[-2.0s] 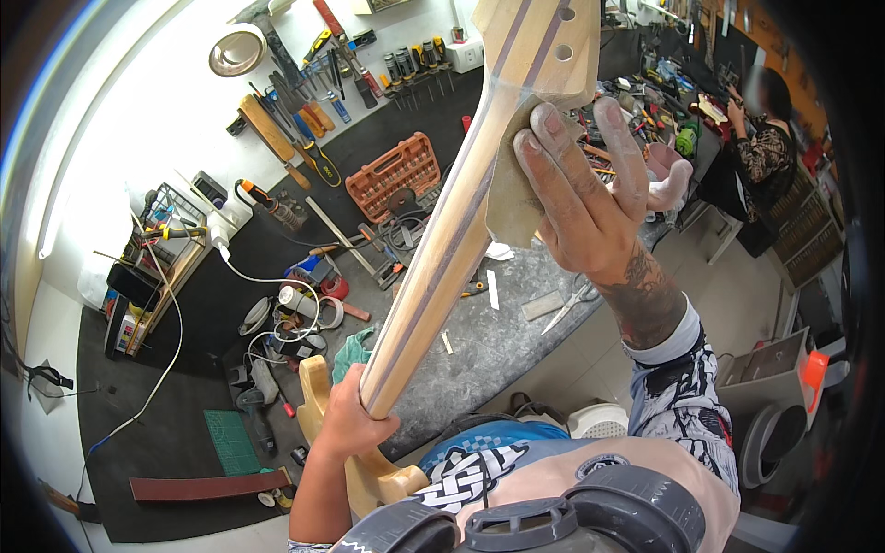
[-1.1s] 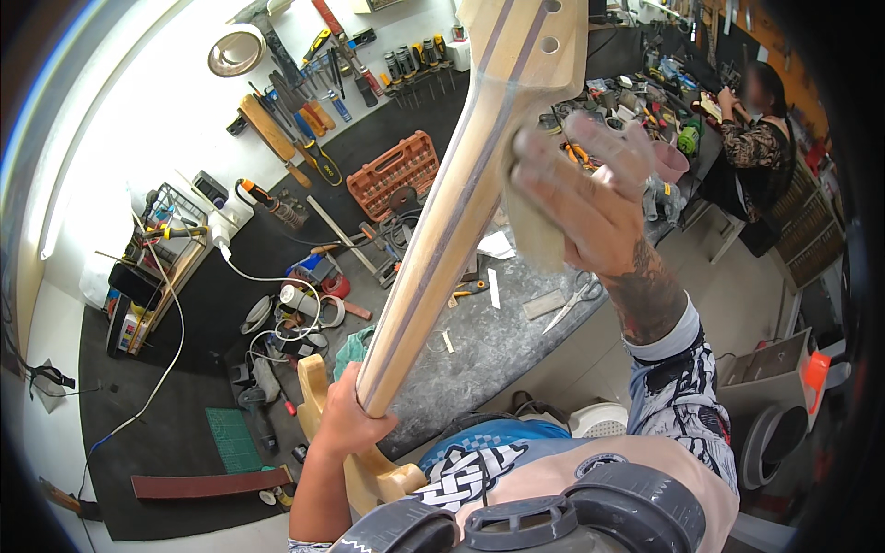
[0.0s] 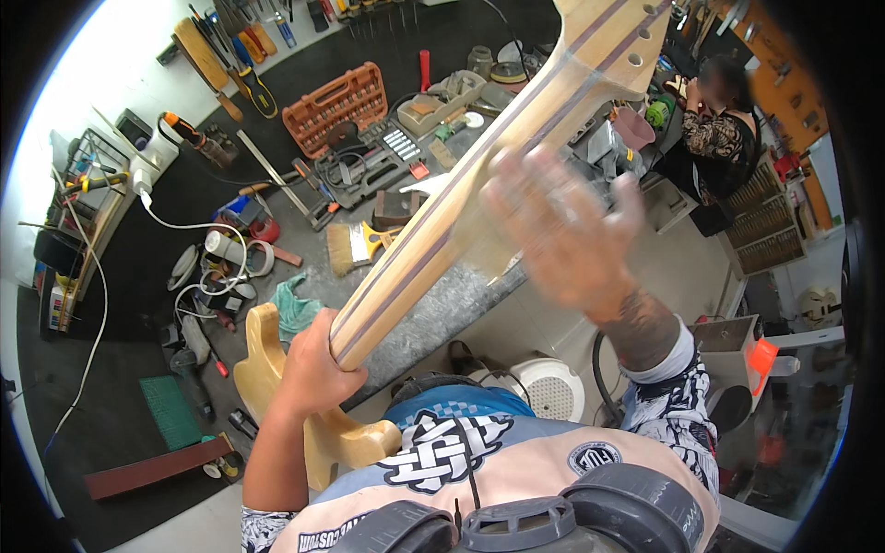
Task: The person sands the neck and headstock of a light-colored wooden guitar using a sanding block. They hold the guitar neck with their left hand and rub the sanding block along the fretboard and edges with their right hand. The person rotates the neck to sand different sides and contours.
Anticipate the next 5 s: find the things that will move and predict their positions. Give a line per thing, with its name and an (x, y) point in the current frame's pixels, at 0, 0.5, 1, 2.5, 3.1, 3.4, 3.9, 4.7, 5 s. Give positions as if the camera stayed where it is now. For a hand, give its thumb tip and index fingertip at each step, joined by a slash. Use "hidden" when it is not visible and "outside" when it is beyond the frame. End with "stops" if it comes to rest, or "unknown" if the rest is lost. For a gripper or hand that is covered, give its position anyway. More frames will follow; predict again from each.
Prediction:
light wooden guitar with striped neck: (387, 297) (399, 297) (419, 293) (437, 280) (419, 299) (417, 298) (408, 307) (409, 299) (413, 296)
folded piece of sandpaper: (491, 221) (533, 174) (477, 232) (495, 227) (527, 196) (522, 198) (413, 309) (435, 281) (510, 209)
left hand: (357, 363)/(346, 325) (375, 349)/(366, 314) (399, 330)/(390, 304) (429, 317)/(410, 275) (394, 348)/(363, 314) (409, 338)/(371, 306) (420, 334)/(380, 301) (402, 335)/(368, 311) (402, 333)/(369, 311)
right hand: (511, 237)/(482, 197) (556, 187)/(530, 148) (492, 248)/(471, 224) (500, 241)/(488, 216) (538, 209)/(520, 186) (525, 213)/(510, 188) (438, 299)/(404, 294) (457, 280)/(424, 271) (515, 218)/(491, 203)

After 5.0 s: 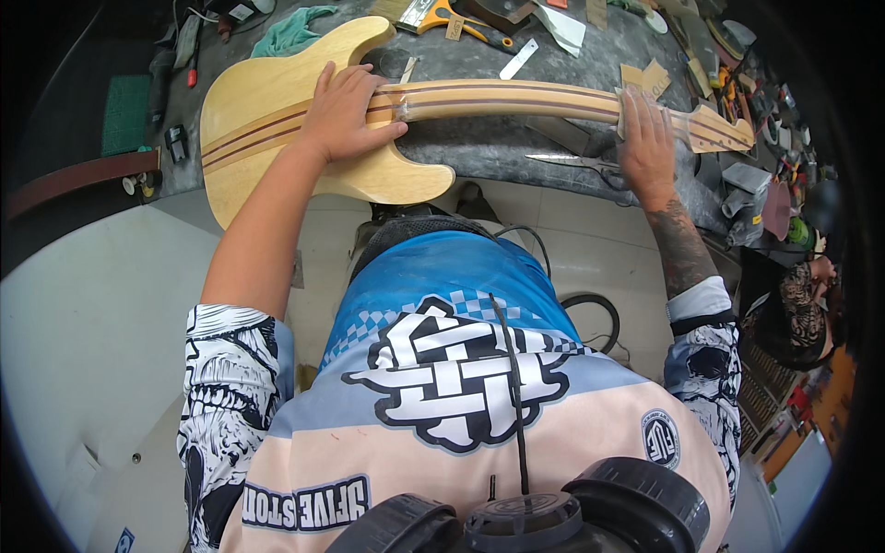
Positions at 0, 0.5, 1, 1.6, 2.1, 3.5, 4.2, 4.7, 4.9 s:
light wooden guitar with striped neck: (442, 100) (441, 102) (441, 101) (440, 103) (431, 106) (422, 101) (423, 99) (455, 105) (476, 109)
folded piece of sandpaper: (625, 113) (468, 101) (555, 111) (660, 124) (452, 104) (585, 123) (631, 121) (659, 122) (614, 105)
left hand: (398, 128)/(381, 81) (397, 127)/(383, 83) (389, 129)/(378, 84) (389, 133)/(376, 86) (390, 135)/(377, 87) (391, 138)/(404, 92) (389, 136)/(402, 90) (414, 136)/(435, 83) (450, 137)/(465, 79)
right hand: (621, 127)/(613, 88) (490, 120)/(469, 80) (537, 131)/(554, 81) (622, 138)/(653, 100) (463, 129)/(460, 85) (523, 117)/(594, 115) (578, 104)/(636, 110) (609, 127)/(643, 103) (580, 116)/(598, 93)

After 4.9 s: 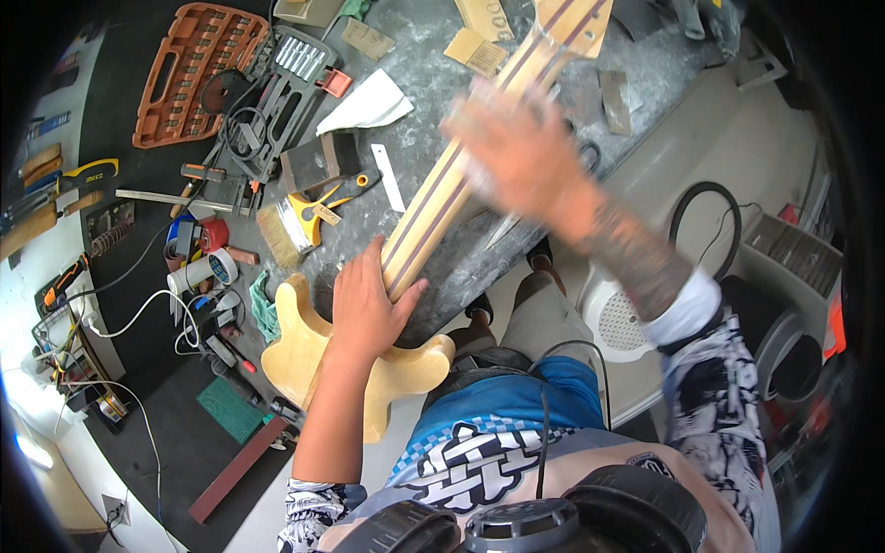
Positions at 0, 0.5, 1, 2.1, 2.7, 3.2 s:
light wooden guitar with striped neck: (412, 249) (400, 264) (367, 322) (374, 336) hidden hidden
folded piece of sandpaper: (473, 118) (519, 64) (375, 298) (353, 335) (359, 326) (365, 318)
left hand: (419, 291)/(378, 241) (401, 331)/(342, 284) (370, 390)/(315, 381) (347, 349)/(309, 346) unknown
right hand: (466, 169)/(448, 132) (508, 110)/(484, 73) (411, 297)/(364, 296) (383, 332)/(343, 327) (385, 318)/(346, 319) (390, 310)/(348, 314)

